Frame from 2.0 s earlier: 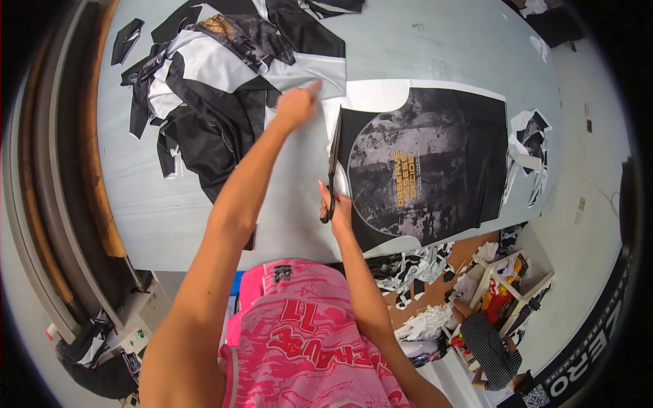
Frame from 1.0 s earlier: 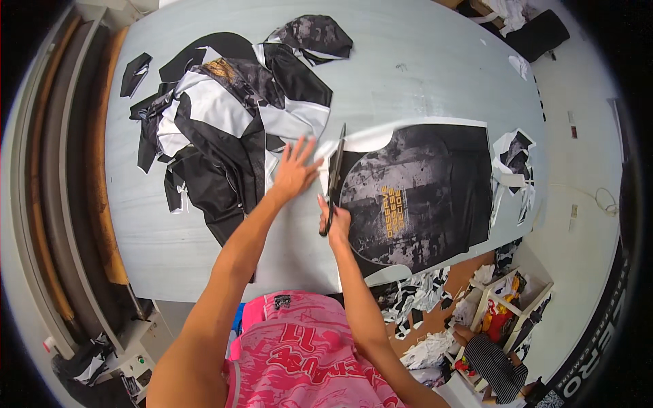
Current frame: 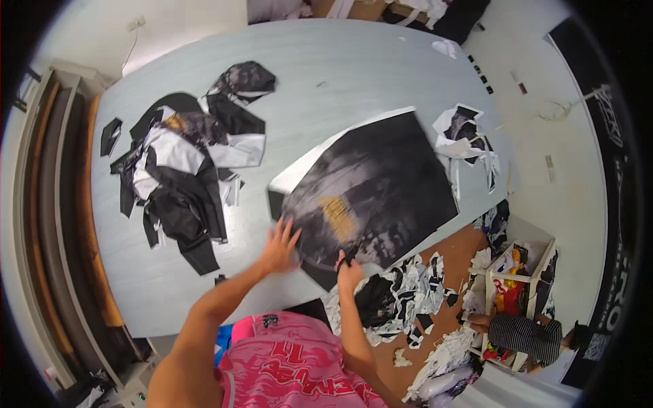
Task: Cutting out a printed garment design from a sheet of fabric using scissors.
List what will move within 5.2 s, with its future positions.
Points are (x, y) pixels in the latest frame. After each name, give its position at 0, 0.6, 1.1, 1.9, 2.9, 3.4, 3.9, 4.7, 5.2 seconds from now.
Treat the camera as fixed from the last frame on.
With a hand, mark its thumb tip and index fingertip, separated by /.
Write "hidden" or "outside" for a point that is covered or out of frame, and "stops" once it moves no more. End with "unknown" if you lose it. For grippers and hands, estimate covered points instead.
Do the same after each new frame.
large black scissors: (352, 250) (393, 231) (423, 147) (435, 155) (424, 230) (414, 280) (417, 271) (414, 267) (414, 257)
black printed shirt panel with gold text: (367, 194) (357, 207) (378, 193) (361, 169) (345, 161) (355, 163) stops
left hand: (301, 262)/(299, 230) (310, 264)/(303, 233) (354, 187)/(350, 166) (331, 109)/(320, 94) (298, 113)/(285, 97) (392, 266)/(395, 243) (395, 269)/(399, 248) (390, 268)/(394, 249) unknown
right hand: (342, 253)/(342, 264) (378, 246)/(386, 254) (424, 164)/(430, 165) (433, 172)/(439, 174) (420, 251)/(425, 253) (420, 305)/(423, 311) (423, 291)/(427, 296) (420, 283)/(424, 289) (417, 271)/(425, 276)

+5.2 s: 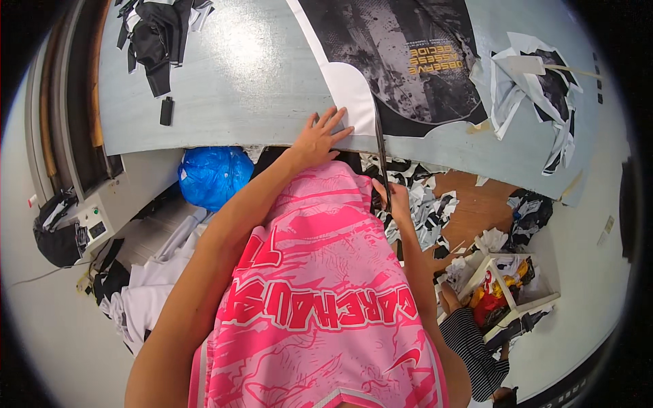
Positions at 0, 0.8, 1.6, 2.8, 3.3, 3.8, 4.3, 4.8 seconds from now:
large black scissors: (383, 161) (385, 139) (397, 112) (388, 64) (374, 87) (345, 102) (337, 93) (328, 67)
right hand: (374, 181)/(384, 198) (383, 166)/(394, 183) (408, 138)/(425, 146) (415, 81)/(435, 71) (396, 112)/(417, 112) (343, 128)/(355, 142) (331, 117)/(345, 136) (324, 92)/(340, 107)

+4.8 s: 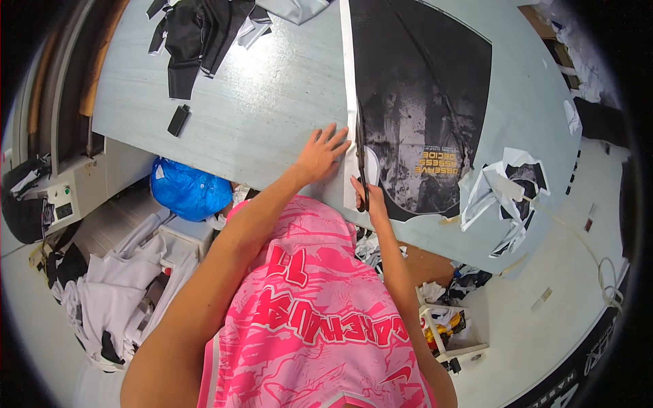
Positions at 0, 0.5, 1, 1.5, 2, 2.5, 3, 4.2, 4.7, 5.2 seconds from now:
large black scissors: (360, 158) (358, 131) (362, 106) (360, 82) (362, 62) (360, 41) (366, 27) (438, 155) (428, 238) (441, 247)
black printed shirt panel with gold text: (420, 107) (420, 107) (420, 107) (420, 107) (420, 107) (420, 107) (420, 107) (420, 107) (419, 100) outside
white fabric offcut strip: hidden hidden hidden hidden hidden hidden hidden (353, 162) (358, 199) (358, 199)
right hand: (351, 180)/(358, 195) (348, 149)/(355, 165) (352, 122)/(358, 141) (349, 93)/(357, 111) (351, 69)/(361, 90) (348, 52)/(357, 72) (353, 33)/(365, 53) (419, 171)/(413, 189) (411, 243)/(399, 255) (426, 248)/(419, 255)

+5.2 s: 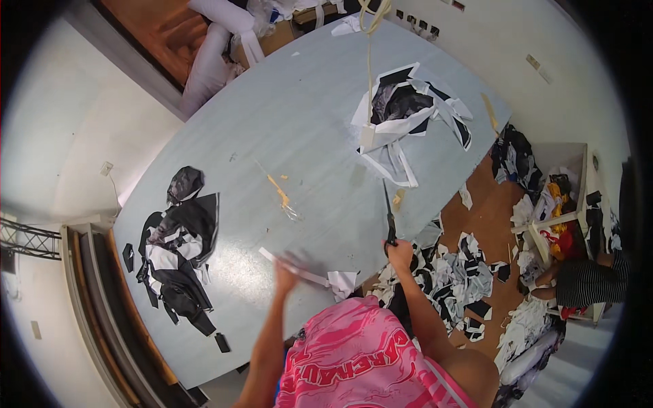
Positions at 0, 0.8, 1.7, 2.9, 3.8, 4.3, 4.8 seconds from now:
large black scissors: (391, 222) (368, 244) (426, 205) (521, 155) (372, 276) (366, 281) (368, 281)
black printed shirt panel with white border: (398, 138) (399, 148) (347, 227) (287, 173) (267, 166) stops
left hand: (301, 272)/(292, 254) (322, 286)/(315, 276) (282, 313)/(278, 311) (149, 218)/(146, 216) (249, 231)/(239, 219) (313, 252)/(311, 230) (324, 293)/(320, 269)
right hand: (383, 240)/(391, 246) (377, 259)/(383, 262) (402, 215)/(409, 223) (483, 160)/(490, 170) (357, 301)/(362, 299) (355, 308)/(364, 312) (367, 305)/(379, 308)

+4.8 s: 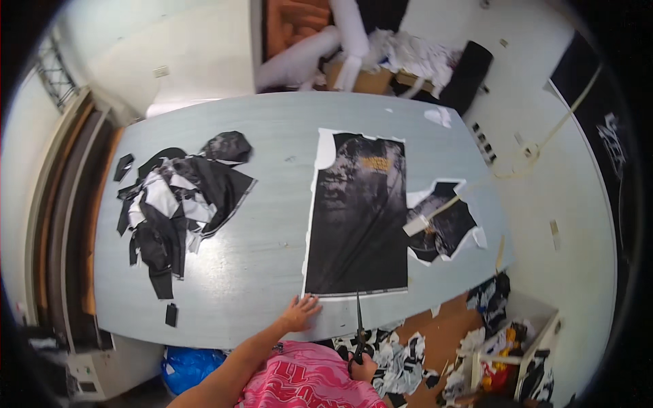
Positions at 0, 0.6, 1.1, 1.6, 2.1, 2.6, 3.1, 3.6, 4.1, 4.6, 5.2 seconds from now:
large black scissors: (360, 335) (331, 184) (301, 175) (315, 246) (349, 339) (318, 367) (310, 373) (304, 372) (297, 360) stops
black printed shirt panel with white border: (359, 214) (354, 224) (337, 222) (331, 264) stops
left hand: (310, 326)/(320, 305) (318, 347)/(320, 325) (314, 342)/(309, 321) (298, 347)/(295, 331) (286, 350)/(297, 329) (278, 348)/(280, 337) (278, 340)/(276, 338) (285, 336)/(285, 337) stops
right hand: (349, 354)/(358, 360) (328, 201)/(334, 203) (298, 193)/(302, 193) (316, 274)/(322, 273) (339, 361)/(342, 362) (313, 385)/(319, 394) (309, 390)/(317, 396) (306, 393)/(309, 398) (295, 379)/(301, 385) stops

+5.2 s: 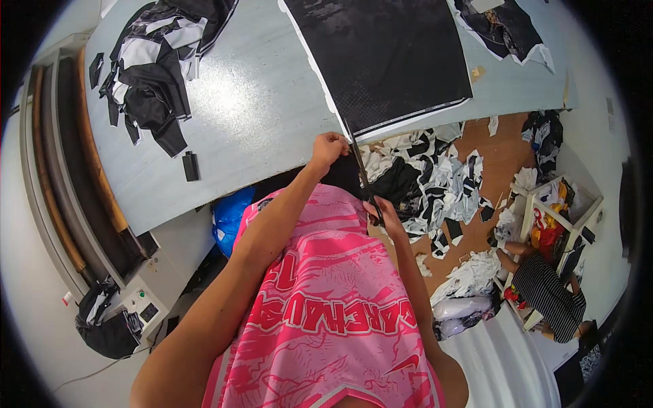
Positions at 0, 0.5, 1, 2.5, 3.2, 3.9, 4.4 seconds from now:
large black scissors: (363, 175) (361, 174) (360, 173) (346, 133) (340, 126) (340, 120) (338, 117)
left hand: (342, 143)/(347, 144) (343, 140)/(345, 142) (342, 139)/(344, 143) (342, 138)/(344, 140) (327, 127)/(328, 128) (320, 92)/(322, 96) (319, 91)/(320, 95)
right hand: (363, 203)/(371, 211) (357, 200)/(369, 210) (360, 198)/(369, 211) (343, 151)/(358, 165) (339, 148)/(350, 164) (339, 145)/(349, 161) (334, 132)/(347, 147)

